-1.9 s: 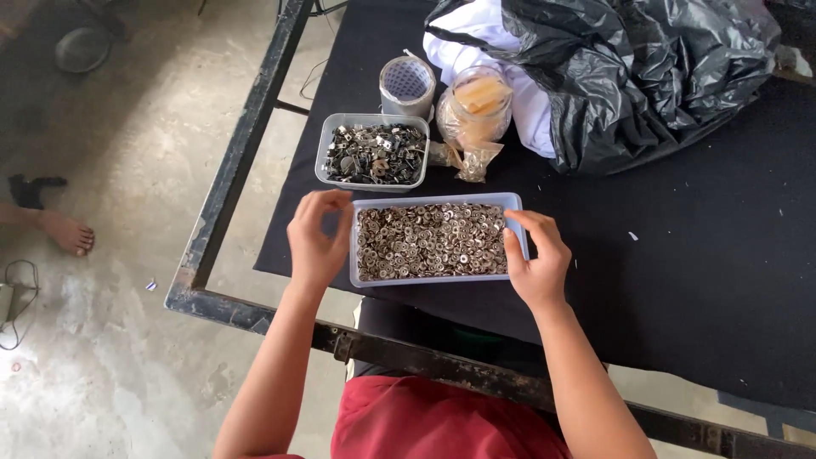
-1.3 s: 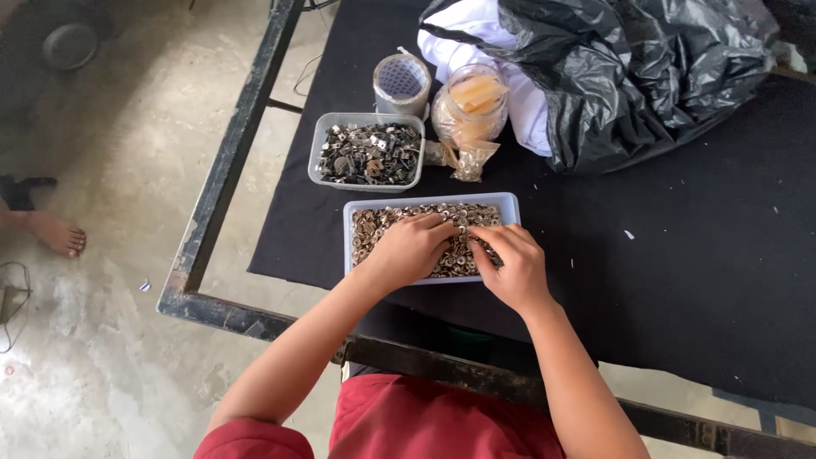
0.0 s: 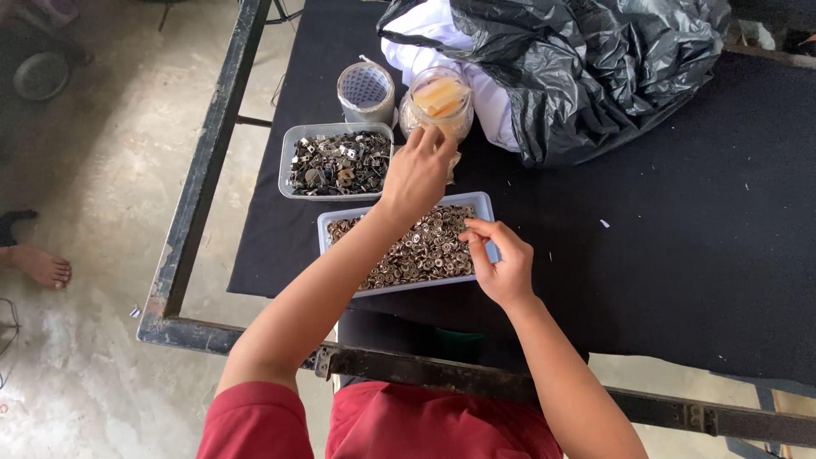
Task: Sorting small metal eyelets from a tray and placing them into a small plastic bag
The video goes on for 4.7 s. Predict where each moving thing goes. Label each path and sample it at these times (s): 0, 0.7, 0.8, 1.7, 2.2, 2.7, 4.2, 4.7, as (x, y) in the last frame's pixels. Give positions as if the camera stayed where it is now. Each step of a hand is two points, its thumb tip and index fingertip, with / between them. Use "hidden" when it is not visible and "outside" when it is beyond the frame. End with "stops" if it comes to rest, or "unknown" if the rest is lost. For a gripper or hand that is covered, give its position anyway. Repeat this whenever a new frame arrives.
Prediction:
small clear plastic bag: hidden (423, 87) (422, 90) (463, 244) (465, 278) (456, 250) (512, 299) (536, 311)
left hand: (443, 161)/(449, 149) (424, 88)/(424, 89) (422, 85)/(422, 88) (464, 279)/(466, 274) (446, 260)/(450, 260) (438, 256)/(443, 246) (515, 320)/(509, 323) (516, 317)/(516, 322)
right hand: (471, 232)/(463, 222) (470, 234)/(462, 225) (470, 235)/(462, 226) (487, 248)/(458, 236) (467, 282)/(479, 241) (476, 262)/(485, 268) (516, 319)/(506, 316) (541, 330)/(541, 340)

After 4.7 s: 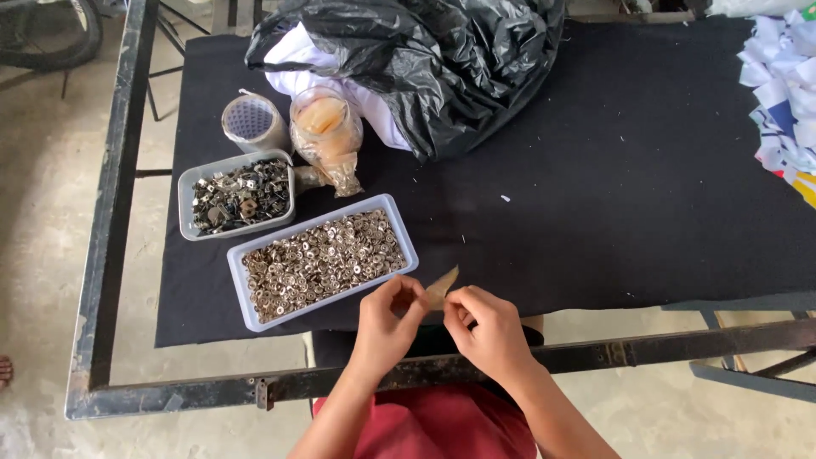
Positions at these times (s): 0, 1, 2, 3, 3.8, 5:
blue tray of metal eyelets: (324, 263) (321, 260) (439, 244) stops
small clear plastic bag: (440, 289) (239, 287) (361, 241) (449, 235) (463, 250) (488, 226)
left hand: (424, 299)/(423, 303) (257, 277)/(251, 283) (388, 238)/(360, 227) (460, 242)/(473, 213) (455, 246)/(447, 246) (462, 256)/(465, 251)
right hand: (449, 305)/(450, 315) (399, 242)/(402, 230) (516, 253)/(521, 243) (440, 251)/(445, 228) (440, 264)/(446, 246) (468, 217)/(480, 216)

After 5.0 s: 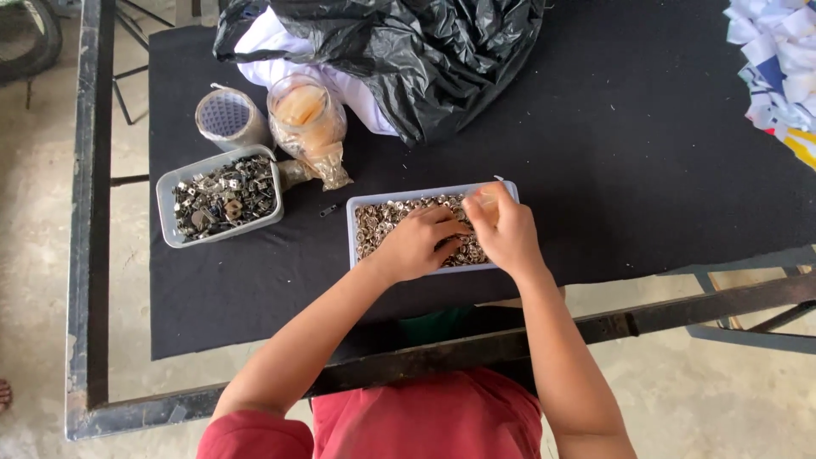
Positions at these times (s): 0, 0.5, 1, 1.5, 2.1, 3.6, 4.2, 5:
small clear plastic bag: (486, 209) (492, 203) (463, 223) (476, 215) (492, 214) (469, 224) stops
left hand: (461, 242)/(464, 236) (460, 238)/(463, 235) (445, 217)/(451, 207) (450, 209)/(465, 199) (468, 236)/(468, 231) (433, 237)/(436, 233) stops
right hand: (465, 202)/(477, 199) (485, 205)/(485, 187) (443, 233)/(454, 207) (459, 212)/(467, 197) (473, 210)/(487, 196) (450, 231)/(464, 217) (453, 227)/(466, 218) (454, 223)/(468, 218)

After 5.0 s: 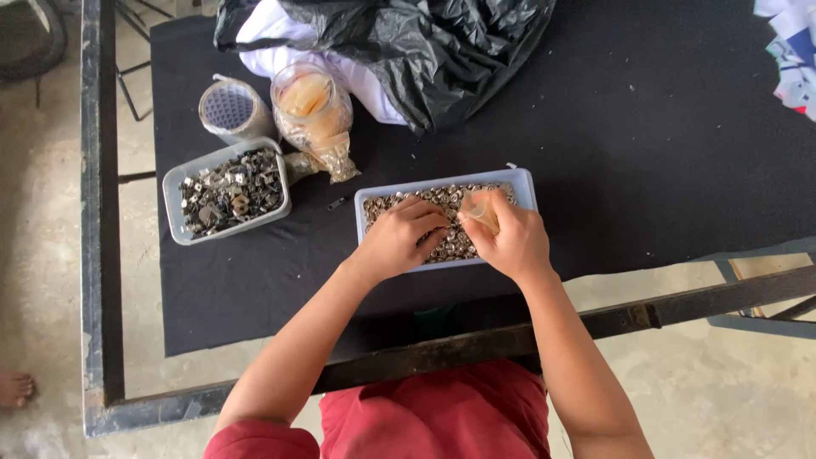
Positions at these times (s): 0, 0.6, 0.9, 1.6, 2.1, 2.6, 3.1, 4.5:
small clear plastic bag: (479, 212) (479, 212) (476, 212) (448, 190) (450, 205) (430, 206) (374, 206) (387, 220)
left hand: (445, 230)/(446, 226) (444, 231)/(446, 227) (445, 231)/(446, 227) (427, 196)/(432, 196) (438, 199)/(446, 199) (424, 218)/(416, 196) (372, 205)/(369, 207) (389, 218)/(398, 218)
right hand: (467, 215)/(480, 209) (465, 216)/(480, 211) (462, 216)/(478, 210) (445, 205)/(451, 182) (429, 215)/(440, 200) (420, 230)/(437, 212) (475, 238)/(466, 206) (447, 203)/(422, 200)

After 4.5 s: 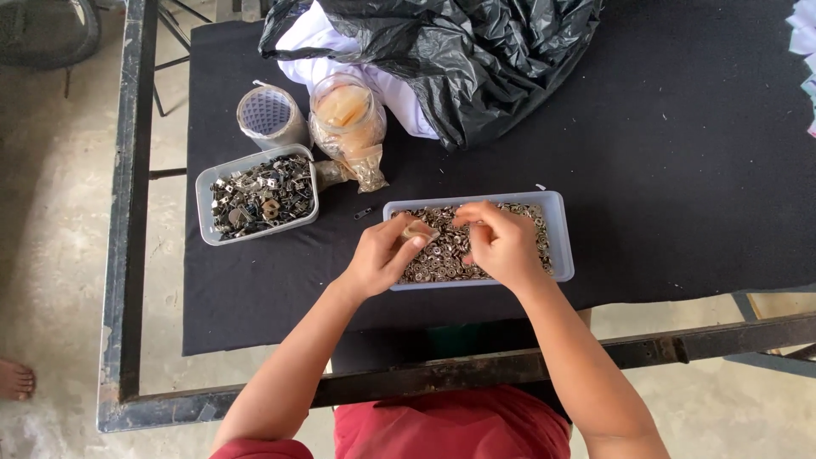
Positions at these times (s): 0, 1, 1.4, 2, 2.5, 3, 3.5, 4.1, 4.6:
left hand: (422, 233)/(430, 233) (431, 244)/(429, 236) (442, 264)/(427, 235) (447, 260)/(434, 239) (441, 254)/(435, 236) (428, 240)/(429, 236) stops
right hand: (480, 221)/(455, 217) (442, 244)/(435, 241) (447, 238)/(435, 236) (453, 232)/(449, 229) (453, 231)/(443, 227) (435, 255)/(436, 245) (450, 242)/(443, 240) (473, 235)/(460, 213) (437, 258)/(431, 249)

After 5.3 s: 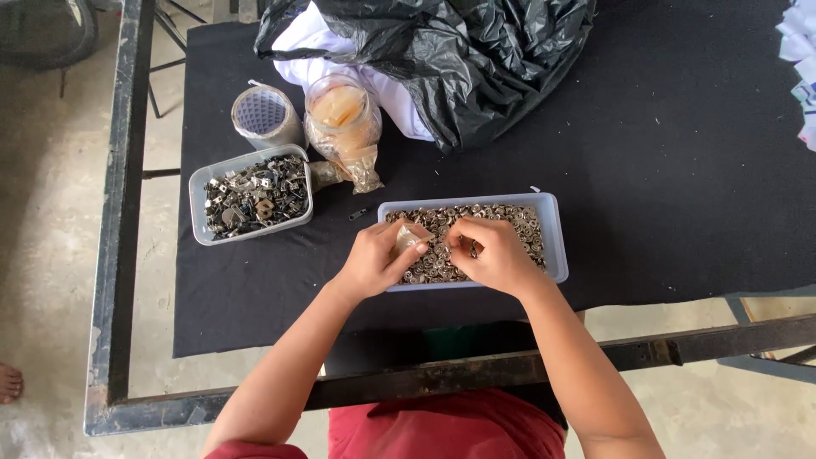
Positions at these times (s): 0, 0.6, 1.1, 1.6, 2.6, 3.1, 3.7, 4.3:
small clear plastic bag: (411, 238) (418, 243) (420, 246) (414, 238) (419, 247) (429, 255) (412, 245) (418, 246)
left hand: (429, 246)/(414, 241) (436, 251)/(416, 243) (436, 255)/(427, 241) (429, 245)/(413, 227) (426, 250)/(433, 240) (438, 265)/(442, 241) (425, 251)/(432, 241) (420, 245)/(433, 242)
right hand: (443, 247)/(451, 250) (448, 236)/(437, 238) (440, 246)/(431, 247) (431, 256)/(433, 240) (445, 241)/(438, 243) (443, 251)/(439, 251) (434, 256)/(435, 243) (444, 243)/(439, 236)

